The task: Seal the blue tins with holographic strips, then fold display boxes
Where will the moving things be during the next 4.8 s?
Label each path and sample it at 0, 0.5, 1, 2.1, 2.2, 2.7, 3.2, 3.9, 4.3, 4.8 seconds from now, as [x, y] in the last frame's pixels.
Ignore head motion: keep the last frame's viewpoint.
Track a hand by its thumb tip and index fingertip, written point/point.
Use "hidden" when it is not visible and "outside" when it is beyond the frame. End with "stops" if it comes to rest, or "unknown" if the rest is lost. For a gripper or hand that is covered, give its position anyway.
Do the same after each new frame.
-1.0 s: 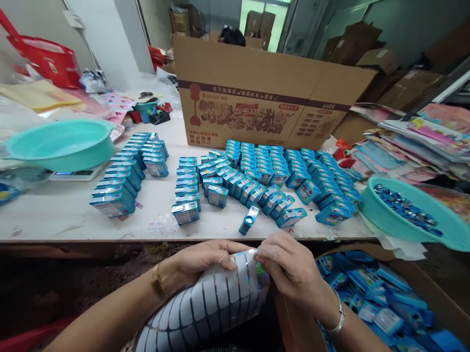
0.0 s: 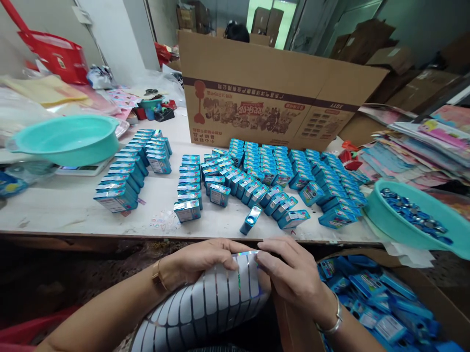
holographic sticker sheet: [206, 305] [206, 302] [205, 297] [83, 331] [57, 345] outside outside hidden hidden hidden
holographic sealing strip: [253, 253] [251, 250] [253, 242] hidden hidden hidden [227, 237] [250, 226] [250, 221] [249, 215]
left hand: [235, 276]/[265, 264] [234, 271]/[259, 260] [232, 264]/[257, 253] [39, 296]/[34, 295] outside unknown
right hand: [272, 260]/[256, 260] [267, 259]/[256, 259] [269, 250]/[258, 247] unknown

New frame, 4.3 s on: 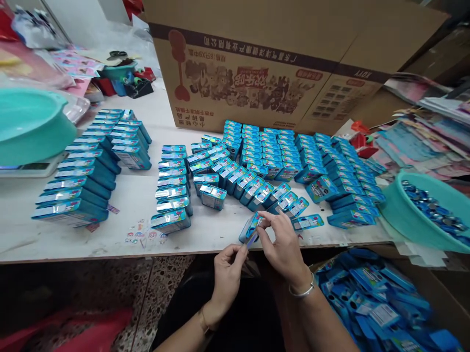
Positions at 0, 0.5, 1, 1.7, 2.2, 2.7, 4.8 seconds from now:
holographic sealing strip: [252, 238] [250, 227] [252, 224] [257, 225] [255, 227] [250, 226] hidden
bunch of blue tins: [220, 184] [220, 184] [220, 184] [220, 184] [220, 184] [220, 184] [230, 184]
left hand: [247, 245]/[246, 260] [252, 238]/[250, 250] [253, 236]/[252, 246] [252, 236]/[250, 247] [244, 237]/[238, 235] unknown
right hand: [262, 228]/[256, 214] [259, 223]/[253, 214] [258, 221]/[253, 211] [258, 221]/[255, 205] [269, 218]/[258, 209] [263, 223]/[255, 217] [267, 193]/[299, 188]

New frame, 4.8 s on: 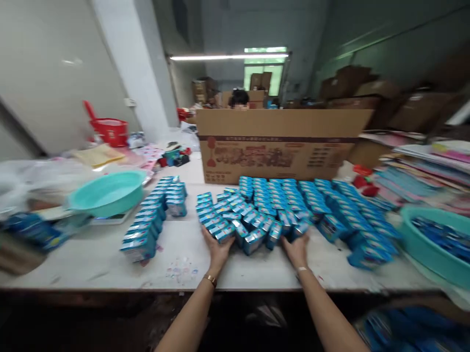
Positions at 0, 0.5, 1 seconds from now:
bunch of blue tins: [246, 223] [229, 218] [229, 218]
left hand: [235, 234]/[203, 222] [248, 254]/[218, 239] [293, 341]/[290, 320]
right hand: [278, 231]/[307, 227] [259, 251]/[276, 238] [383, 321]/[367, 315]

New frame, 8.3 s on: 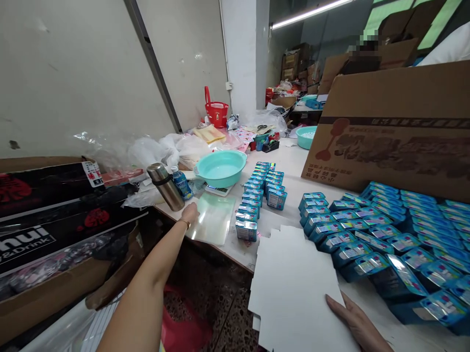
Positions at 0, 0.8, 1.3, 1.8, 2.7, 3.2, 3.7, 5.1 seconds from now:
stack of white box blanks: [297, 293] outside [320, 320] [306, 301] outside stops
white display box blank: hidden [316, 338] [299, 298] [295, 285] [313, 241] [310, 253] [315, 286] [301, 295]
left hand: [205, 205]/[200, 201] [288, 308]/[275, 288] [278, 283]/[264, 257] [270, 274]/[257, 249] [274, 283]/[263, 265] [285, 273]/[273, 258] [289, 275]/[281, 257] unknown
right hand: [325, 292]/[320, 281] [344, 323]/[334, 284] [318, 286]/[322, 255] [318, 275]/[314, 254] [360, 281]/[367, 251] [357, 275]/[350, 250] [359, 288]/[356, 255] [309, 280]/[302, 251]

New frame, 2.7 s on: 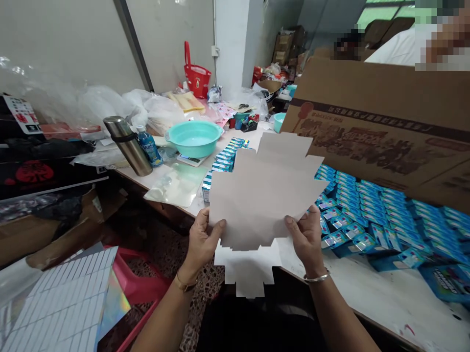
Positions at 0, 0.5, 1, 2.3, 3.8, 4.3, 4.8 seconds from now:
white display box blank: [261, 194] [256, 202] [256, 226] [250, 243] [247, 246] [246, 250] [249, 252]
left hand: [224, 222]/[218, 213] [233, 215]/[228, 208] [237, 216]/[234, 208] unknown
right hand: [287, 219]/[298, 203] [285, 214]/[286, 201] [285, 226]/[290, 207] [257, 232]/[257, 213] [272, 222]/[267, 216] [278, 224]/[272, 211] [277, 217]/[275, 216]

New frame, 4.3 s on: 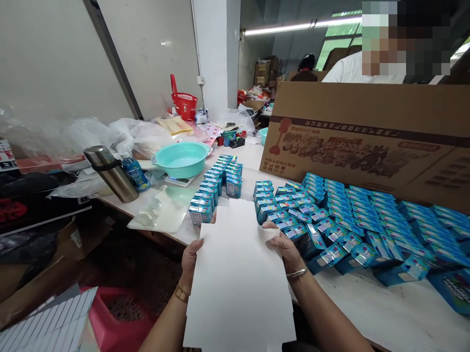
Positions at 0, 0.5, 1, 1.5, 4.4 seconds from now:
white display box blank: [237, 279] [240, 281] [242, 277] [240, 281] [223, 272]
left hand: [206, 239]/[221, 236] [216, 246]/[228, 230] [228, 224]/[225, 215] [234, 221]/[237, 220] [236, 241]/[238, 234]
right hand: [269, 244]/[262, 229] [268, 235]/[266, 234] [258, 222]/[256, 222] [247, 215]/[245, 228] [239, 234]/[239, 226]

